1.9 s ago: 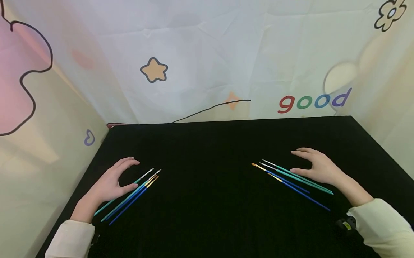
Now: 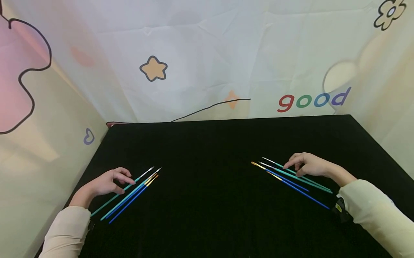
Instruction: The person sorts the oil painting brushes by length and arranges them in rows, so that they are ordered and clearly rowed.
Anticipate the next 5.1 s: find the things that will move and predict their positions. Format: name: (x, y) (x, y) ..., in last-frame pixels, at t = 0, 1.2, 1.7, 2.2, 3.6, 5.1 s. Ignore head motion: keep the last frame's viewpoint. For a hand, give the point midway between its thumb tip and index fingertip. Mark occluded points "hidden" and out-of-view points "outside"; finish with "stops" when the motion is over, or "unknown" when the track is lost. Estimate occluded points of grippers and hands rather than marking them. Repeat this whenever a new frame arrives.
teal paintbrush: (123, 191) (121, 190) (120, 188) (122, 185) (143, 167) (167, 154)
teal paintbrush: (296, 173) (298, 172) (300, 172) (299, 170) (290, 163) (273, 152)
left hand: (138, 183) (138, 182) (136, 180) (137, 174) (154, 159) (175, 146)
right hand: (286, 169) (290, 169) (291, 167) (290, 164) (282, 156) (267, 146)

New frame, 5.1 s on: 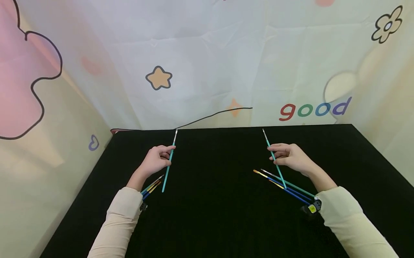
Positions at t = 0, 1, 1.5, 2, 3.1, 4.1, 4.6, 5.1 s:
teal paintbrush: (170, 161) (182, 151) (188, 148) (195, 146) (204, 145) (208, 148) (207, 151) (208, 152)
teal paintbrush: (275, 159) (265, 152) (260, 149) (257, 147) (253, 146) (246, 145) (239, 143) (235, 145)
left hand: (178, 152) (188, 144) (193, 141) (200, 140) (208, 139) (211, 143) (211, 145) (212, 146)
right hand: (269, 154) (260, 147) (256, 144) (253, 143) (249, 142) (243, 141) (237, 138) (232, 139)

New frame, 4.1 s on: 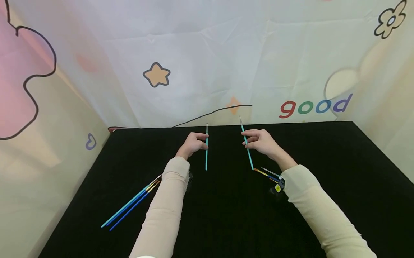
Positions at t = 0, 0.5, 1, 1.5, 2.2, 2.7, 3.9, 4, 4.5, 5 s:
teal paintbrush: (246, 143) (239, 141) (235, 143) (228, 146) (219, 150) (217, 149) (213, 150) stops
right hand: (243, 139) (236, 136) (232, 137) (227, 141) (219, 144) (216, 144) (213, 144) (213, 144) (219, 143) (223, 143)

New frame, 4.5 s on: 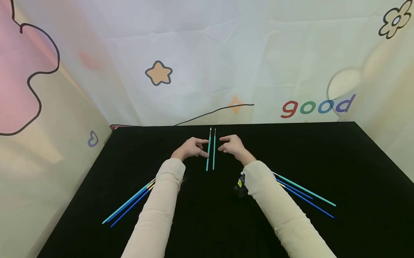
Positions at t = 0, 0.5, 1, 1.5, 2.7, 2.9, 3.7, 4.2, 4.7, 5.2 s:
left hand: (211, 146) (207, 145) (206, 145) (203, 145) (194, 158) (193, 160) (180, 166) (168, 170) (157, 175) (151, 182)
right hand: (221, 142) (224, 142) (230, 144) (237, 143) (256, 155) (258, 156) (270, 164) (277, 166) (281, 169) (284, 175)

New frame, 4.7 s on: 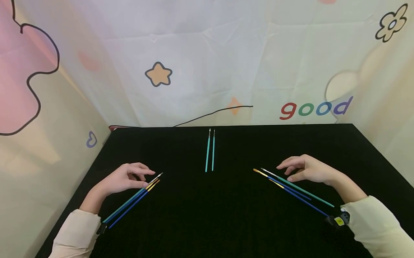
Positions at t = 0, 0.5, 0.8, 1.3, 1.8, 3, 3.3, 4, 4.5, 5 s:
teal paintbrush: (133, 198) (133, 198) (133, 198) (132, 198) (132, 198) (128, 195) (126, 195) (126, 193) (133, 186) (144, 180)
left hand: (156, 176) (149, 183) (149, 185) (150, 185) (151, 183) (145, 183) (143, 181) (142, 180) (149, 174) (156, 168)
right hand: (279, 170) (283, 176) (285, 180) (285, 181) (285, 180) (287, 178) (288, 178) (288, 178) (287, 176) (285, 172)

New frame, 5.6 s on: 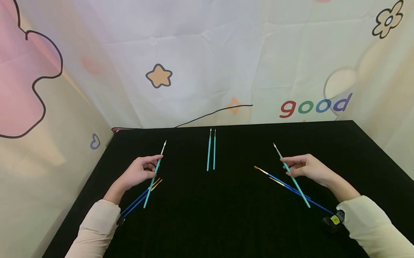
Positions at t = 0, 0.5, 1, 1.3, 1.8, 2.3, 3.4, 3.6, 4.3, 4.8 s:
teal paintbrush: (155, 174) (166, 167) (172, 159) (177, 157) (180, 153) (184, 152) (195, 149) (197, 148) (200, 148) (201, 148)
left hand: (165, 163) (174, 155) (180, 149) (183, 147) (187, 144) (189, 143) (199, 141) (201, 140) (204, 141) (206, 141)

